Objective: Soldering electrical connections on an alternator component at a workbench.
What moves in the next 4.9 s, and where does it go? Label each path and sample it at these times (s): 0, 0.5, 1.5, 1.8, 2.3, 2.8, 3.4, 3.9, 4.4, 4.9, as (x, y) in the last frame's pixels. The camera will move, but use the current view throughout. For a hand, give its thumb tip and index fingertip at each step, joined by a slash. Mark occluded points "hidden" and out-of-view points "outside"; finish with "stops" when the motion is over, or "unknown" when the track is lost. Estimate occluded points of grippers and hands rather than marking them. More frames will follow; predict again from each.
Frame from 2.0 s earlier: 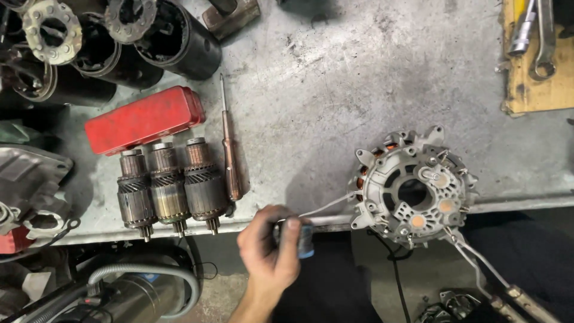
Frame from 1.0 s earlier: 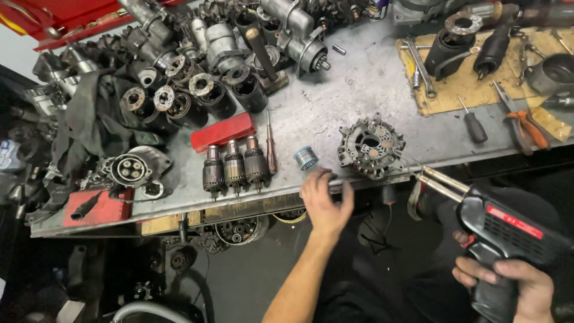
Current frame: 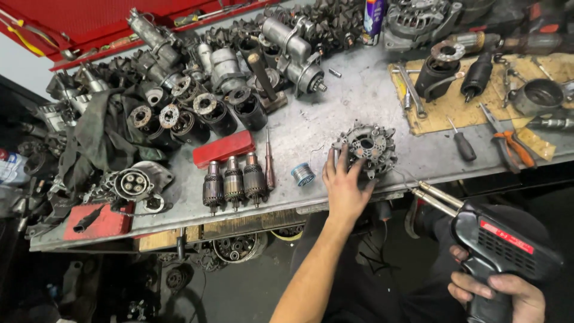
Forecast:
blue solder wire spool: (303, 175) (303, 175) (306, 192) (307, 198) (324, 231) (320, 230) (330, 213) (332, 209) stops
black soldering gun with red label: (495, 244) (493, 249) (495, 251) (499, 255) (495, 253) (488, 250) (471, 246) (462, 240) (457, 239) (457, 237)
left hand: (374, 184)/(364, 158) (367, 189)/(360, 167) (315, 178)/(303, 169) (299, 185)/(303, 182) (321, 225)/(317, 210) (332, 237)/(311, 197) (345, 221)/(325, 180) (346, 220)/(328, 176) stops
right hand: (499, 285)/(468, 232) (497, 289)/(463, 244) (497, 290)/(466, 236) (499, 293)/(464, 250) (496, 292)/(461, 260) (492, 289)/(455, 247) (460, 276)/(441, 240) (455, 272)/(437, 234) (449, 268)/(433, 228) (450, 267)/(435, 228)

